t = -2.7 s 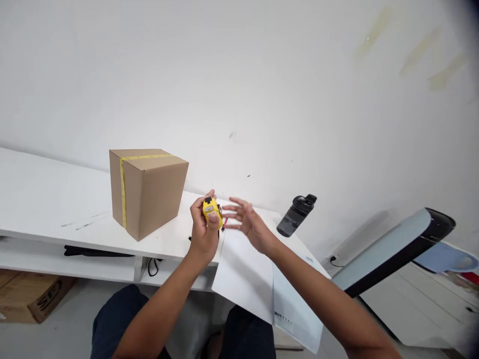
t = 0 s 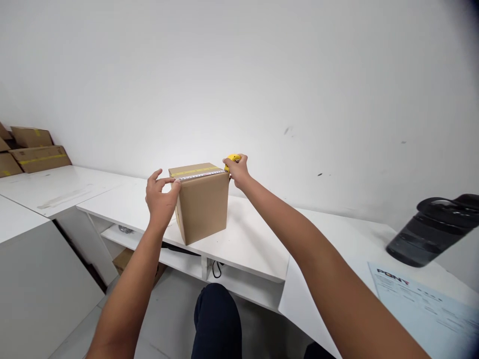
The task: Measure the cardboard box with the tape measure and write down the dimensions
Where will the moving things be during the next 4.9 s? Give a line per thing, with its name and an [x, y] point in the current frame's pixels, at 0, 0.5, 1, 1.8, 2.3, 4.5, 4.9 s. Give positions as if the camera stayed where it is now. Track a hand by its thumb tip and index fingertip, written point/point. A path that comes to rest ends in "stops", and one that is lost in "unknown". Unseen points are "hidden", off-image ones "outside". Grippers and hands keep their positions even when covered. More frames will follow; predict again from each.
yellow tape measure: hidden [230, 160] [230, 159] [230, 159] hidden [243, 180] [211, 229]

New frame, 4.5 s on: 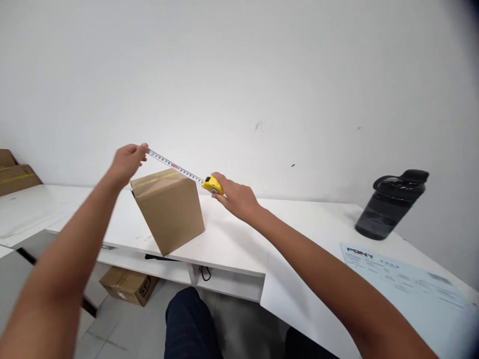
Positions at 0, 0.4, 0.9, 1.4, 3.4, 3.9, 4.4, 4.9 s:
cardboard box with yellow tape: [168, 209] [168, 209] [168, 209] [176, 201] hidden [229, 238] [190, 222] [190, 222]
yellow tape measure: [213, 184] [190, 237] [190, 241] [193, 237] [262, 229] [277, 198] [279, 301] [308, 194]
left hand: [149, 150]/[148, 160] [176, 191]/[170, 193] [172, 196]/[168, 197] [167, 193]/[163, 176] unknown
right hand: [216, 196]/[212, 181] [189, 243]/[195, 237] [190, 247]/[195, 244] [190, 244]/[192, 238] [265, 229]/[257, 224] [274, 204]/[278, 202] [286, 305]/[263, 280] [311, 193]/[306, 192]

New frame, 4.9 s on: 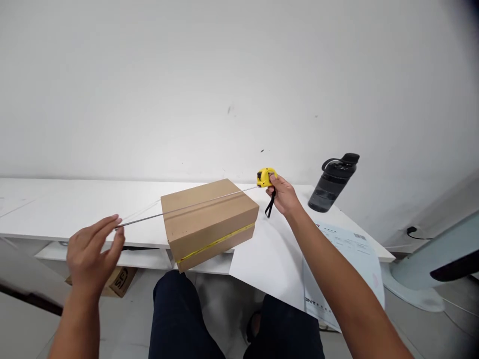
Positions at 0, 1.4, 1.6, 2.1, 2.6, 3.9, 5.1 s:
yellow tape measure: [266, 177] [209, 183] [198, 183] [207, 268] [268, 245] hidden [270, 196]
white sheet of paper: [269, 254] [269, 254] [269, 254] [269, 254] [210, 245] [263, 254] [254, 226]
light blue printed envelope: [344, 274] [344, 274] [344, 274] [344, 274] [242, 280] [320, 257] [316, 238]
left hand: [123, 231]/[120, 224] [117, 222]/[114, 215] [104, 215]/[98, 215] [187, 292]/[191, 288] [242, 259]/[238, 238] [272, 233]/[269, 221] [270, 236]/[265, 239]
right hand: [269, 176]/[266, 176] [211, 184]/[212, 175] [199, 186]/[200, 177] [213, 271]/[212, 251] [273, 246]/[273, 242] [263, 195]/[261, 190] [228, 200]/[236, 205]

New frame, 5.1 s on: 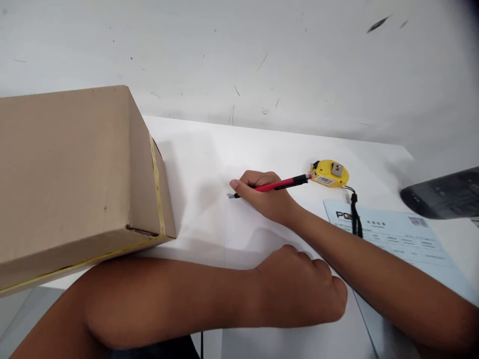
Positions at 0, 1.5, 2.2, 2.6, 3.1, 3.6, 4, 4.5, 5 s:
cardboard box with yellow tape: [79, 184] [79, 184] [79, 184] [79, 184] [79, 184] [79, 184] [79, 184] [67, 195] [10, 256]
yellow tape measure: [329, 174] [329, 174] [329, 174] [329, 174] [329, 174] [329, 174] [319, 175] [310, 172] hidden
red and black pen: [271, 185] [270, 193] [278, 193] [284, 193] [291, 220] hidden hidden hidden hidden
left hand: [313, 279]/[306, 294] [330, 286]/[314, 300] unknown
right hand: [229, 183]/[248, 199] [238, 187]/[257, 203] [237, 187]/[257, 200] [238, 185]/[258, 198] [236, 183]/[250, 198] [299, 180]/[282, 167] [318, 184]/[326, 163] [309, 177]/[306, 163] unknown

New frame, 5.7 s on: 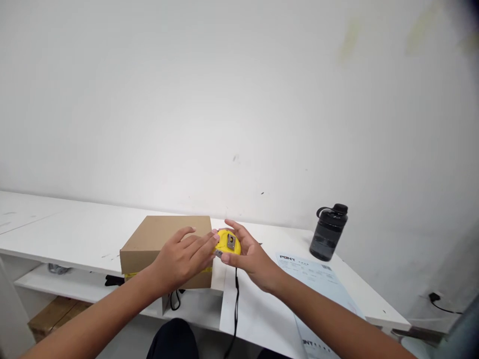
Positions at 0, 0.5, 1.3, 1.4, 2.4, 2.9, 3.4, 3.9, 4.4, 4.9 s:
cardboard box with yellow tape: [168, 249] [168, 249] [168, 249] [168, 249] [168, 249] [168, 249] [168, 249] [168, 249] [168, 249] [182, 240]
yellow tape measure: [227, 242] [218, 226] [224, 222] [222, 222] [216, 271] [191, 257] [177, 253] [233, 275] outside [213, 282]
left hand: [210, 251]/[226, 239] [176, 231]/[187, 227] [124, 244]/[136, 236] [121, 245]/[135, 239] [177, 212]/[175, 210] [185, 220]/[182, 222] [196, 222]/[190, 215] [194, 200]/[184, 206] [207, 329]/[199, 320] [136, 259]/[142, 254]
right hand: [221, 258]/[225, 221] [217, 232]/[217, 215] [224, 229]/[224, 213] [222, 229]/[221, 213] [209, 270]/[218, 248] [193, 262]/[197, 241] [178, 259]/[182, 235] [223, 277]/[228, 253] outside/[212, 332] [205, 294]/[207, 271]

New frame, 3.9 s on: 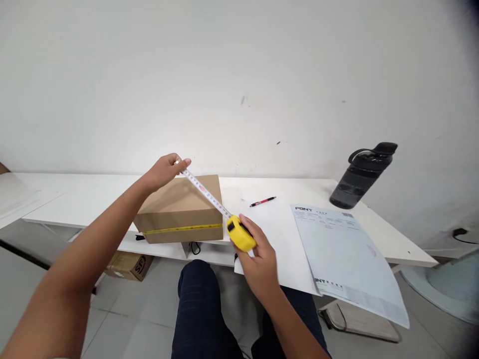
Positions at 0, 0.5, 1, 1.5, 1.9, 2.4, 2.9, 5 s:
cardboard box with yellow tape: [181, 208] [181, 208] [186, 203] [206, 219] [204, 202] [217, 212] [221, 212] [221, 212]
yellow tape measure: [240, 233] [223, 308] [220, 239] [245, 266] [257, 181] [249, 196] [246, 221] [278, 300]
left hand: [190, 161]/[181, 169] [217, 282]/[209, 272] [141, 227]/[148, 220] [178, 175]/[168, 178] [170, 203]/[157, 194] [220, 220]/[199, 210] [217, 233]/[229, 226] outside/[245, 353]
right hand: [230, 236]/[234, 213] [225, 304]/[222, 284] [214, 250]/[214, 230] [228, 286]/[230, 245] [249, 185]/[248, 184] [240, 207]/[245, 199] [246, 229]/[241, 216] [292, 306]/[272, 294]

